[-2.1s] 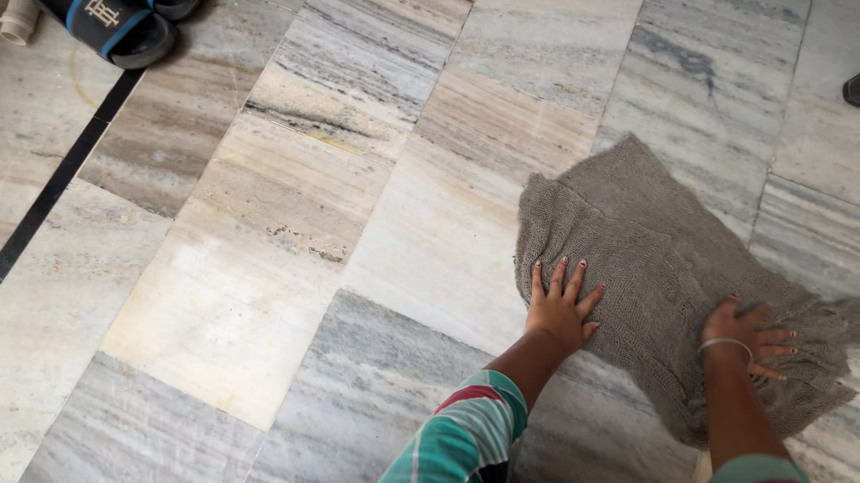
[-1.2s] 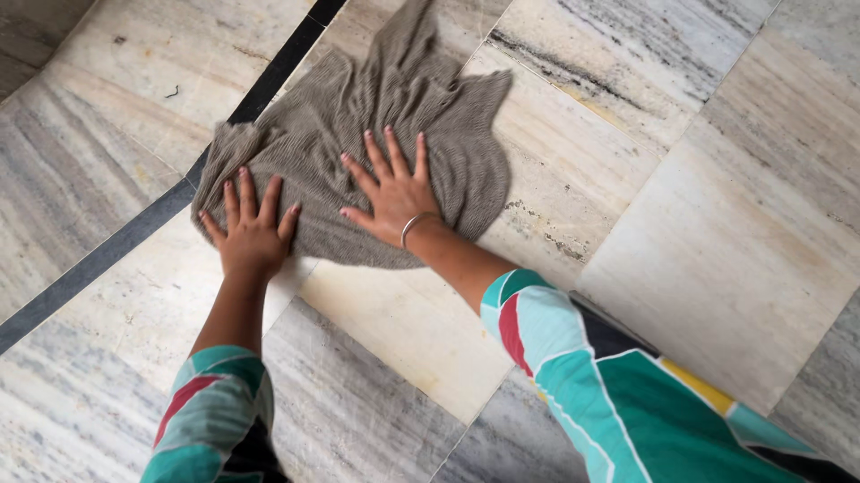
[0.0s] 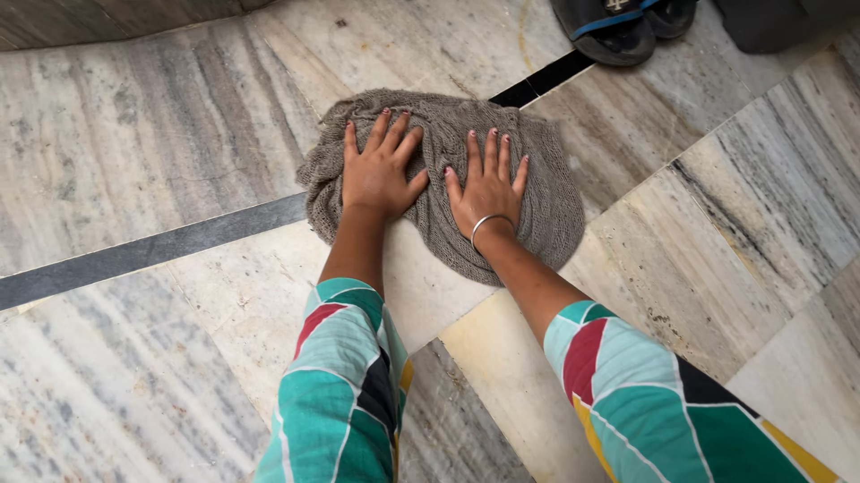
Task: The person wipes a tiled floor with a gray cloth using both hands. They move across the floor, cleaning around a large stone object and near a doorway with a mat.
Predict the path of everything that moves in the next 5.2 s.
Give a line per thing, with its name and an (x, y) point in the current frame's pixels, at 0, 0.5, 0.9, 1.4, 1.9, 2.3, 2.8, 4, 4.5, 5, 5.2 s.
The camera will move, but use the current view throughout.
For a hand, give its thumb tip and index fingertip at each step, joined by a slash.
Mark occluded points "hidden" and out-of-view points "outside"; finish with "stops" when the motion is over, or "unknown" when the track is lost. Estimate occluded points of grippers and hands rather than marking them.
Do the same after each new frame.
gray knitted cloth: (441, 181) (387, 120) (363, 80) (276, 103) outside outside outside (35, 345) outside outside outside
left hand: (424, 173)/(418, 128) (368, 121)/(355, 79) (362, 96)/(339, 69) (245, 136)/(219, 112) outside outside outside (47, 393)/outside outside outside outside
right hand: (450, 170)/(475, 132) (391, 80)/(416, 33) (361, 58)/outside (256, 96)/(268, 40) outside outside unknown

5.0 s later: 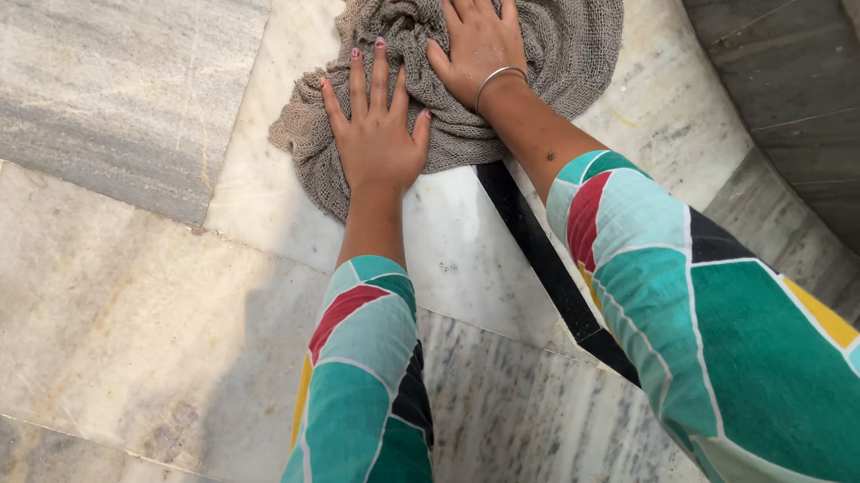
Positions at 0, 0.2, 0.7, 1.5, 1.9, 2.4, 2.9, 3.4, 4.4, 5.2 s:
gray knitted cloth: (441, 81) (389, 187) (369, 446) (383, 389) outside outside (542, 440) (749, 456) outside (254, 424)
left hand: (424, 117)/(399, 75) (374, 248)/(346, 216) (376, 479)/(353, 438) (375, 430)/(348, 391) outside outside (548, 465)/(548, 423) (727, 475)/(737, 435) outside (212, 474)/(174, 455)

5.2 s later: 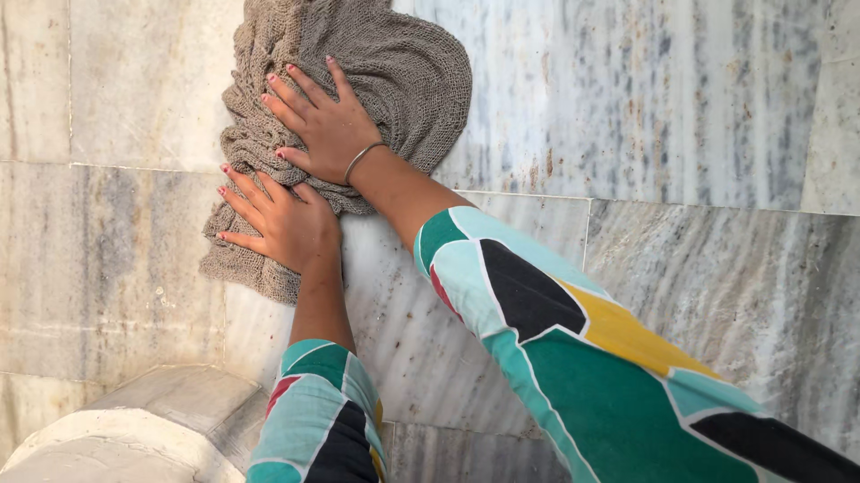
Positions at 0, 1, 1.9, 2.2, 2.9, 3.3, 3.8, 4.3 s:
gray knitted cloth: (322, 127) (448, 270) outside (754, 279) (405, 437) outside (488, 355) outside
left hand: (298, 190)/(259, 175) (465, 295)/(428, 288) (851, 356)/(831, 300) (729, 304)/(700, 254) (413, 479)/(385, 448) outside (496, 375)/(457, 345) (852, 477)/(848, 410)
right hand: (281, 154)/(267, 97) (488, 259)/(460, 228) outside (795, 248)/(836, 180) (429, 473)/(384, 432) outside (539, 332)/(533, 283) outside

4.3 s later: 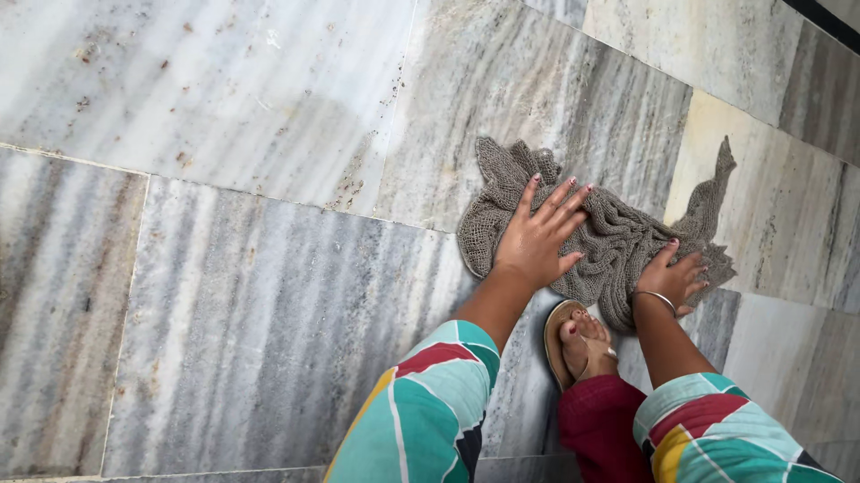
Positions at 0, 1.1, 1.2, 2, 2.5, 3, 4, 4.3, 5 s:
gray knitted cloth: (598, 241) (392, 243) (477, 189) (713, 445) (703, 241) (459, 279) (720, 414) (634, 343) (150, 351)
left hand: (583, 258)/(587, 210) (379, 261)/(352, 222) (466, 206)/(440, 165) (715, 437)/(720, 403) (701, 265)/(693, 229) (429, 312)/(397, 286) (675, 462)/(680, 421) (598, 371)/(591, 325) (141, 451)/(72, 417)
right hand: (671, 234)/(699, 242) (444, 234)/(445, 184) (540, 176)/(551, 132) outside (721, 204)/(753, 184) (497, 291)/(491, 235) (750, 414)/(784, 412) (656, 334)/(692, 309) (190, 402)/(153, 338)

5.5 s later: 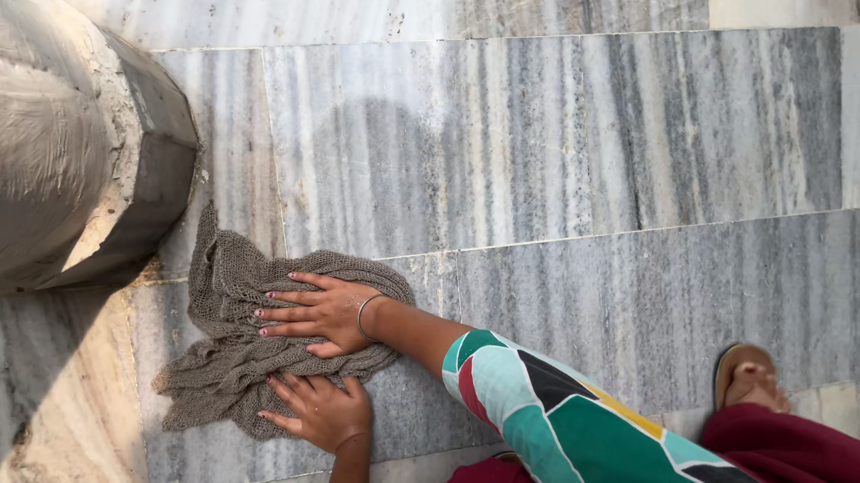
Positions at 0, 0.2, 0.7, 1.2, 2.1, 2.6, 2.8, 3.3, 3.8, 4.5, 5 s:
gray knitted cloth: (269, 329) (274, 332) (418, 250) (785, 238) (541, 198) (379, 370) (407, 276) (809, 225) outside (586, 191) (479, 350)
left hand: (341, 378)/(308, 374) (340, 373)/(303, 367) (423, 309)/(377, 282) (733, 300)/(750, 245) (489, 257)/(484, 196) unknown
right hand: (312, 350)/(265, 333) (313, 345)/(268, 327) (468, 202)/(469, 157) (848, 270)/outside (559, 243)/(590, 202) (428, 406)/(396, 387) (467, 276)/(449, 241) outside outside (585, 246)/(614, 203) (511, 384)/(507, 344)

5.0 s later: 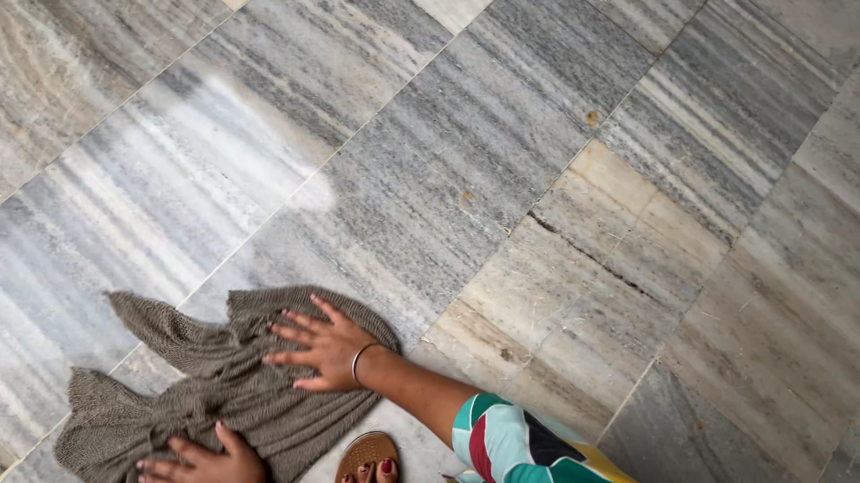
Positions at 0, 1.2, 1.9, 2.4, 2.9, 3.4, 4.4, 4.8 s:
gray knitted cloth: (228, 389) (788, 412) (780, 409) (489, 232) outside outside (601, 379) (339, 436)
right hand: (298, 388)/(269, 361) (818, 449)/(856, 431) (740, 416)/(774, 386) (508, 246)/(525, 207) outside outside (620, 425)/(656, 404) outside/(369, 476)

